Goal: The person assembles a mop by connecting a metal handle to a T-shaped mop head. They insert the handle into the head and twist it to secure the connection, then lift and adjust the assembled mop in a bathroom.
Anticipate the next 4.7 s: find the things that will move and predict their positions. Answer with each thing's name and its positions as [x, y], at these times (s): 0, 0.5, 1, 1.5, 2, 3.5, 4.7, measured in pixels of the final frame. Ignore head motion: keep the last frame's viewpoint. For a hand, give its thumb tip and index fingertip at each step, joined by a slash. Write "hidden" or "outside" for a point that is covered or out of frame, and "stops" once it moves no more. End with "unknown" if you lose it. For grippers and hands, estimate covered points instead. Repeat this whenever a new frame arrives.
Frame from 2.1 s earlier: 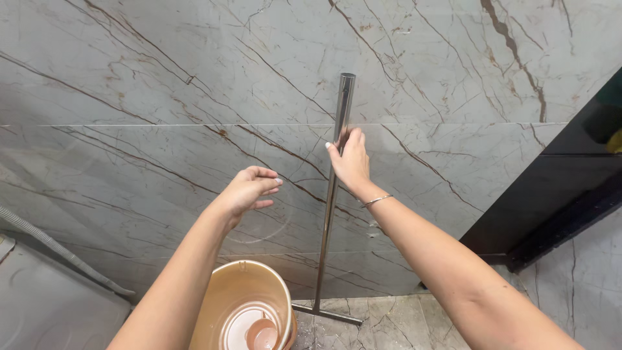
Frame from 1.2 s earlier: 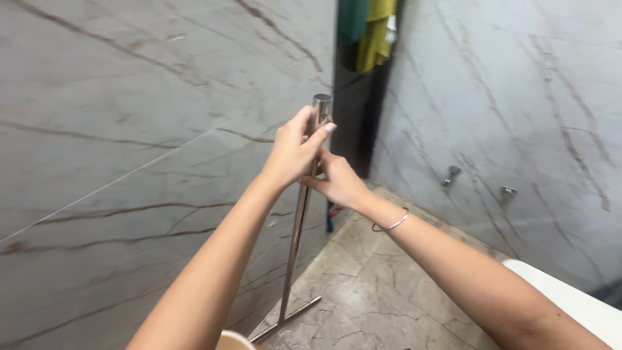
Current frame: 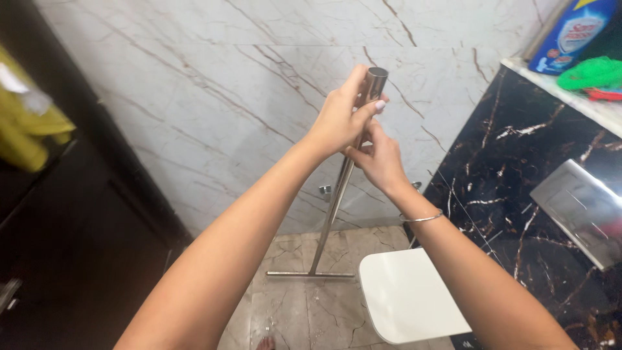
metal floor squeegee mop: [340, 190] [376, 195] [405, 179] [431, 147] [441, 131] [365, 146] [374, 166]
left hand: [383, 101]/[373, 82] [440, 123]/[447, 112] [484, 96]/[469, 109] [491, 66]/[470, 81] [492, 48]/[478, 62] [383, 77]/[380, 91] [438, 109]/[420, 119]
right hand: [346, 149]/[356, 120] [392, 158]/[387, 155] [423, 138]/[426, 139] [441, 117]/[448, 111] [447, 106]/[456, 94] [360, 138]/[363, 140] [374, 151]/[369, 160]

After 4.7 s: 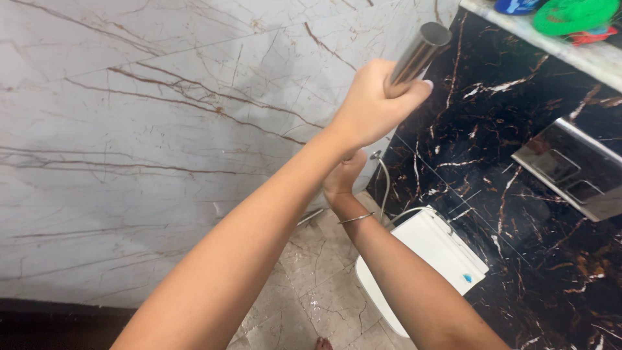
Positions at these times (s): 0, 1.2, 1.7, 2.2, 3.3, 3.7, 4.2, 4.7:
metal floor squeegee mop: [345, 167] [440, 219] [425, 250] [280, 186] [315, 267] [481, 317] [476, 306] [352, 290]
left hand: [425, 87]/[399, 103] [537, 206]/[515, 206] [463, 250]/[436, 172] [287, 197]/[279, 187] [320, 264]/[309, 264] [481, 317]/[463, 306] [459, 306]/[453, 294] [345, 288]/[338, 273]
right hand: [331, 139]/[327, 150] [433, 189]/[437, 194] [438, 202]/[441, 229] [285, 141]/[292, 172] [342, 247]/[347, 273] [573, 298]/[591, 335] [590, 270]/[585, 303] [400, 234]/[422, 258]

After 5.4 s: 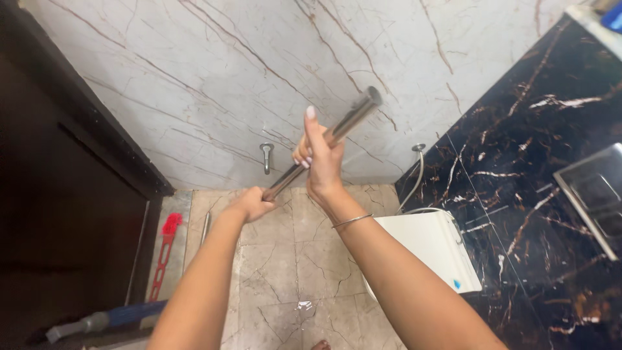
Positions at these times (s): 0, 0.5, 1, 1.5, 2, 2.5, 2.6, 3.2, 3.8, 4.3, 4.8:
metal floor squeegee mop: [272, 192] [354, 182] [406, 199] [339, 163] [280, 154] [254, 137] [254, 137] [276, 147] [274, 113] [311, 133] [399, 144]
left hand: [275, 203]/[270, 201] [360, 196]/[356, 190] [409, 218]/[410, 213] [334, 182]/[333, 176] [287, 175]/[284, 167] [268, 157]/[258, 153] [267, 156]/[257, 152] [282, 163]/[270, 161] [278, 133]/[270, 134] [309, 145]/[307, 145] [399, 158]/[398, 154]
right hand: [313, 115]/[317, 148] [431, 111]/[436, 134] [494, 122]/[504, 153] [410, 94]/[415, 120] [324, 73]/[336, 101] [275, 52]/[290, 74] [276, 53]/[290, 73] [305, 66]/[318, 82] [302, 32]/[314, 50] [358, 59]/[366, 76] [474, 66]/[482, 86]

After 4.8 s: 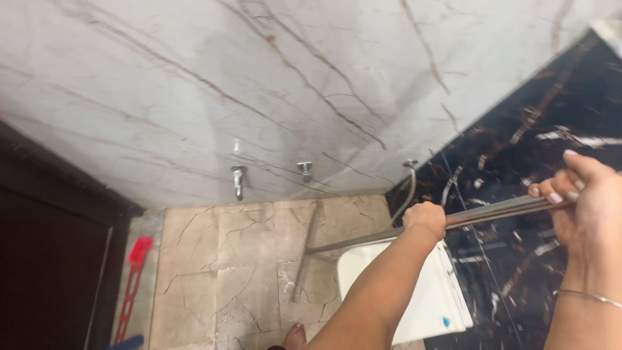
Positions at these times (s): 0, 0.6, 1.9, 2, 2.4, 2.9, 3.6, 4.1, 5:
metal floor squeegee mop: [442, 223] [436, 254] outside outside outside [316, 317] outside outside outside
left hand: [436, 229]/[433, 220] [417, 261]/[417, 243] outside outside outside/[372, 332] [307, 305]/[302, 289] outside outside outside/[482, 316]
right hand: [571, 150]/[587, 182] [612, 216]/[599, 254] outside outside outside outside outside outside outside

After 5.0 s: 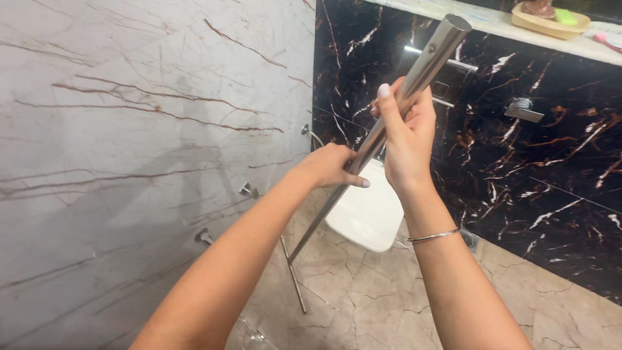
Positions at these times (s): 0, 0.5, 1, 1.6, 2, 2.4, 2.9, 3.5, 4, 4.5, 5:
metal floor squeegee mop: [352, 171] [358, 160] [333, 106] [315, 76] [310, 80] [312, 88] [305, 94] [268, 95] [278, 80] [281, 78] [278, 68]
left hand: [362, 188]/[351, 172] [367, 176]/[361, 155] [346, 120]/[346, 109] [333, 95]/[336, 86] [340, 65]/[341, 58] [341, 46]/[338, 55] [315, 39]/[316, 53] [263, 36]/[264, 49] [287, 26]/[282, 37] [284, 25]/[284, 36] outside/[283, 18]
right hand: [383, 89]/[390, 91] [385, 74]/[391, 74] [331, 26]/[345, 27] outside/[317, 8] [311, 11]/[318, 11] [328, 113]/[348, 103] [306, 91]/[310, 102] [264, 90]/[273, 102] [277, 83]/[286, 86] [284, 85]/[291, 87] [281, 72]/[286, 65]

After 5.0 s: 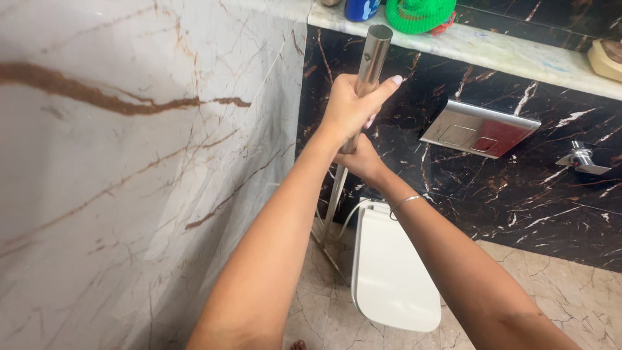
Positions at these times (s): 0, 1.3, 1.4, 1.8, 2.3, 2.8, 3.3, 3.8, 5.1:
metal floor squeegee mop: [343, 167] [345, 213] [346, 218] [349, 212] [332, 203] [315, 218] [309, 247] [360, 269] [354, 294]
left hand: [397, 82]/[372, 108] [372, 152]/[360, 173] [372, 153]/[362, 175] [376, 156]/[368, 177] [351, 179]/[340, 186] [324, 199]/[315, 202] [316, 233]/[303, 237] [387, 239]/[365, 233] [332, 297]/[324, 279]
right hand: [328, 157]/[331, 144] [320, 215]/[317, 199] [322, 221]/[318, 203] [328, 212]/[333, 198] [313, 206]/[329, 201] [302, 224]/[312, 218] [294, 253]/[305, 237] [337, 275]/[321, 248] [403, 264]/[418, 288]

